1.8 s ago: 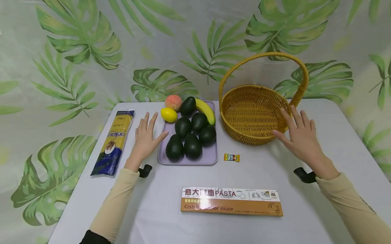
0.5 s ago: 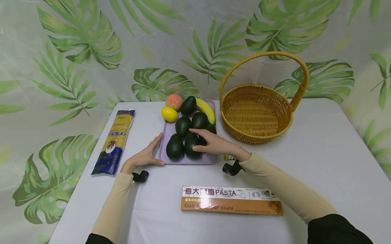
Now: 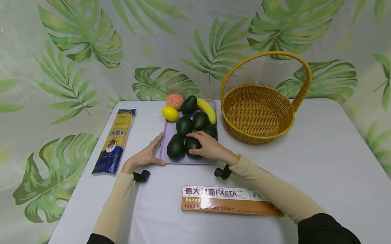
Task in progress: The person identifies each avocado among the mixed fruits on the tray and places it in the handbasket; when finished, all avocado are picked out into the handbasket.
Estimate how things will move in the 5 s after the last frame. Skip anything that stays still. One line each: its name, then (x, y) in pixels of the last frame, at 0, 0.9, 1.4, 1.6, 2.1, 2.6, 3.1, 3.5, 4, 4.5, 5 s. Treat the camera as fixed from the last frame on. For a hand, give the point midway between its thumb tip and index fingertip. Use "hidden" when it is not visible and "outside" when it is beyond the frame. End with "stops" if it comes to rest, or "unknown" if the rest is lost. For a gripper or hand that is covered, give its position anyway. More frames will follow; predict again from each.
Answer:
dark green avocado: (194, 146) (236, 114) (257, 99) (253, 97) (245, 100) (246, 108) stops
dark green avocado: (176, 148) (176, 148) (176, 148) (176, 148) (176, 148) (176, 148) (176, 148) (176, 148) (176, 148) (183, 150) (190, 146)
right hand: (191, 143) (241, 109) (260, 91) (256, 90) (246, 94) (249, 96) (242, 107) (215, 130) (189, 142) (180, 146) (190, 143)

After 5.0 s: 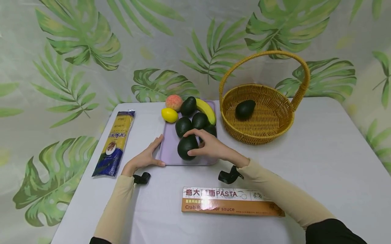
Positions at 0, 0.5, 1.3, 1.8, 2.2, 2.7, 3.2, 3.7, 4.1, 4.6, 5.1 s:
dark green avocado: (188, 147) (242, 118) (263, 125) stops
dark green avocado: (210, 133) (210, 133) (210, 133) (210, 133) (210, 133) (210, 133) (207, 135) (208, 135) (212, 135) (247, 118) (266, 104)
right hand: (189, 144) (247, 114) (270, 99) (263, 111) (249, 111) (219, 126) (208, 129) (206, 131) (212, 132) (249, 115) (268, 100)

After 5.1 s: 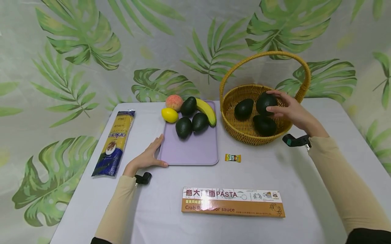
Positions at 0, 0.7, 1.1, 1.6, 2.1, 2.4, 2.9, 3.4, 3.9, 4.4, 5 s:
dark green avocado: (267, 104) (263, 104) (260, 108) stops
dark green avocado: (200, 123) (200, 123) (200, 123) (200, 123) (200, 123) (200, 123) (200, 123) (206, 121) (239, 113) (245, 111) (235, 116)
right hand: (268, 100) (261, 99) (264, 100) (246, 109) (210, 120) (200, 119) (198, 118) (206, 119) (239, 111) (244, 109) (234, 114)

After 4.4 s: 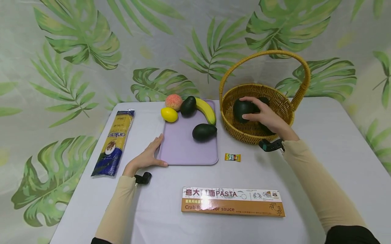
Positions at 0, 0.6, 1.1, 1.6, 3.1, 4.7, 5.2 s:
dark green avocado: (244, 110) (235, 115) (233, 119) stops
dark green avocado: (204, 132) (204, 132) (204, 132) (204, 132) (213, 122) (253, 124) (252, 123)
right hand: (243, 108) (234, 113) (243, 111) (220, 115) (216, 122) (253, 121) (250, 113)

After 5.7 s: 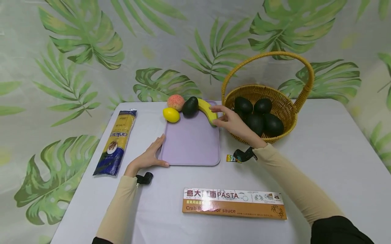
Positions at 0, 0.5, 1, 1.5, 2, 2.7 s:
dark green avocado: (191, 106) (191, 106) (189, 107) (190, 107) (214, 114) (279, 106)
right hand: (214, 115) (195, 105) (189, 105) (190, 104) (217, 112) (277, 101)

